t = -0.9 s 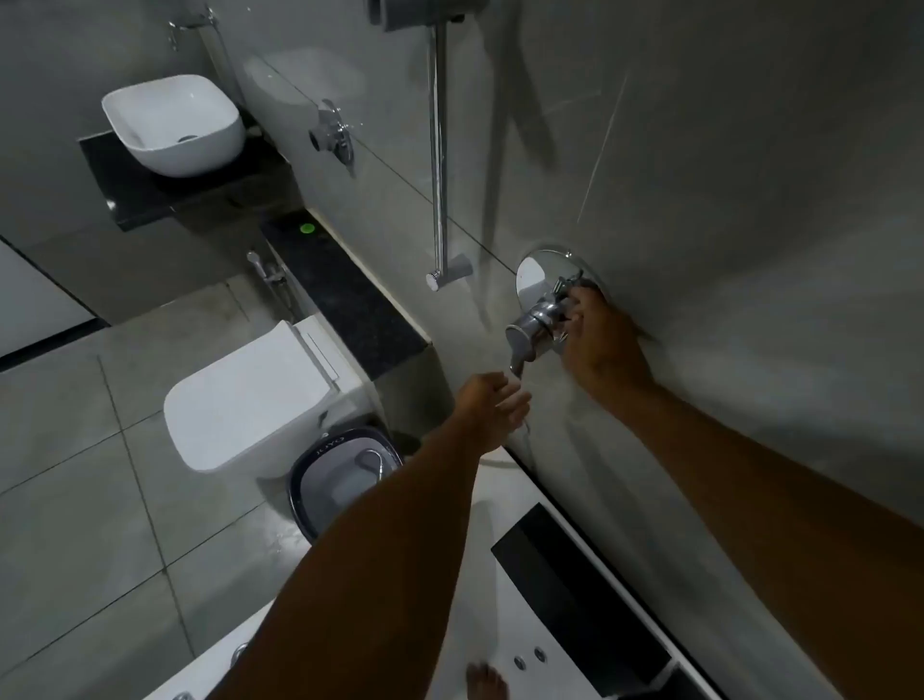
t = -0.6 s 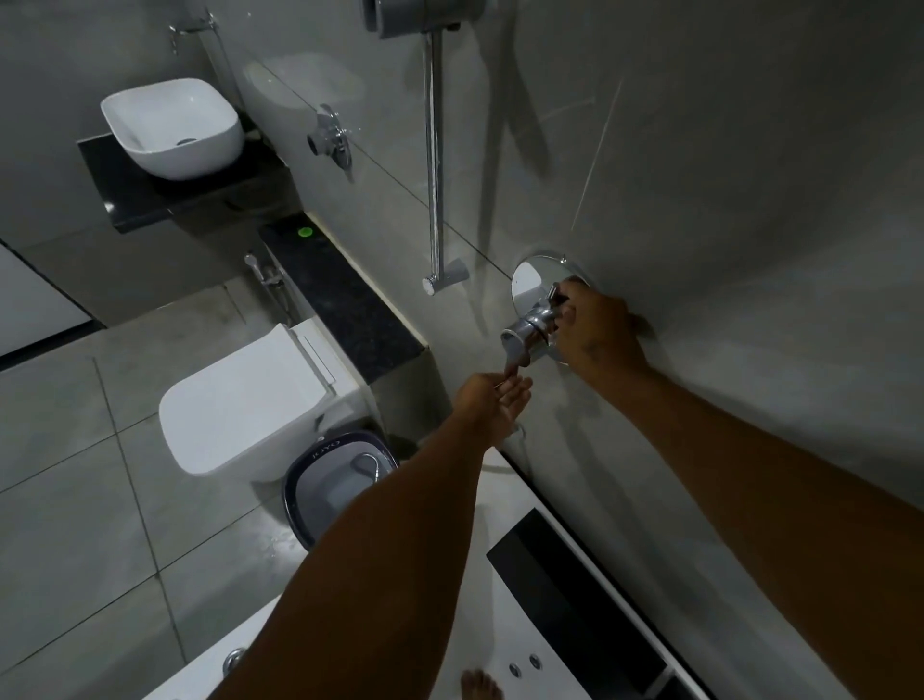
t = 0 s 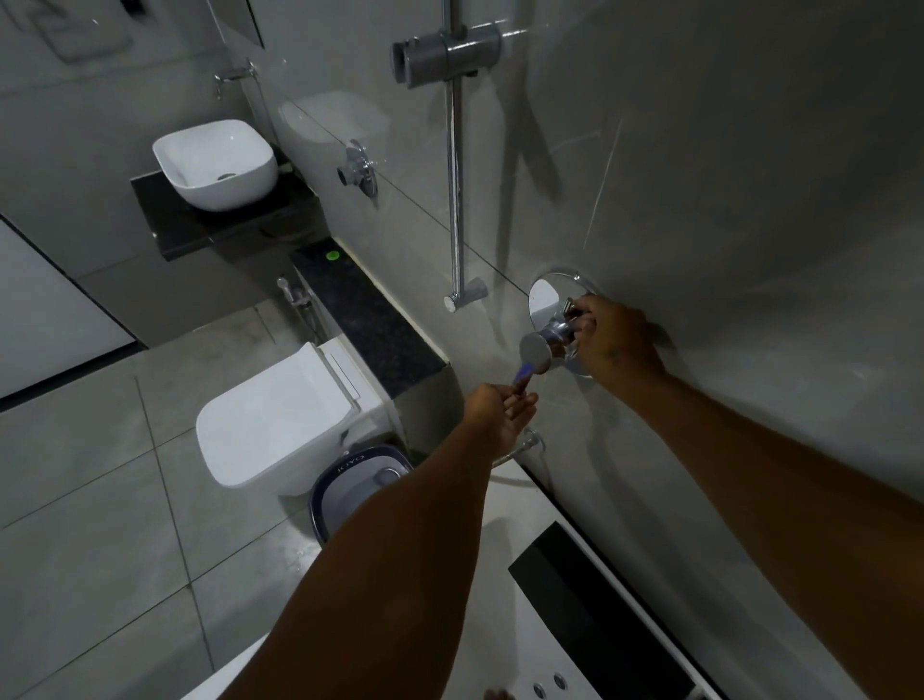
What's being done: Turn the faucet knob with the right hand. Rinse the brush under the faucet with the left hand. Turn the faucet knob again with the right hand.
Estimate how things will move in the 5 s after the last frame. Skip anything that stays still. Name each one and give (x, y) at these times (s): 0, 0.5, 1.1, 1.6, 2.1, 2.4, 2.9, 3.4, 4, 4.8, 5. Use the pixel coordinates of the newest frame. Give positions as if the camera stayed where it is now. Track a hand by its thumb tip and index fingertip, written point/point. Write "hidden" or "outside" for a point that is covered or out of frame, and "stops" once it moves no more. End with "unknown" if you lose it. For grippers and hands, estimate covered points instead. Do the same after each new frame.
left hand: (511, 402)/(526, 394) (508, 401)/(529, 390) (497, 395)/(486, 390) (499, 394)/(489, 390) (507, 391)/(501, 388) (512, 382)/(513, 387) (509, 382)/(499, 387) (488, 391)/(473, 398) (488, 395)/(470, 402) (520, 395)/(511, 403) (522, 388)/(532, 390)
right hand: (575, 329)/(567, 316) (590, 317)/(572, 311) (580, 311)/(572, 314) (575, 308)/(570, 313) (573, 302)/(572, 310) (575, 303)/(572, 307) (570, 307)/(570, 318) (568, 308)/(577, 306) (578, 310)/(573, 315) stops

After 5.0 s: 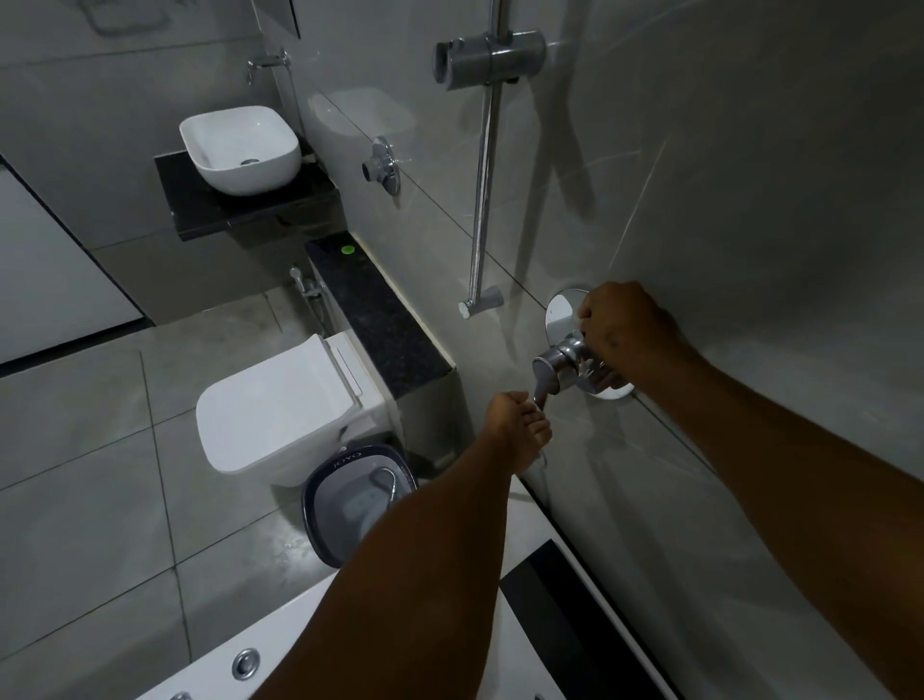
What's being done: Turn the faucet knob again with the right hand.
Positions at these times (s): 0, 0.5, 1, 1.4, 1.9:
left hand: (532, 403)/(542, 405) (526, 406)/(512, 410) (534, 406)/(537, 412) (523, 400)/(538, 402) (518, 415)/(529, 409)
right hand: (595, 327)/(587, 338) (599, 359)/(594, 366) (596, 357)/(595, 368) (590, 353)/(592, 363) (596, 361)/(599, 354)

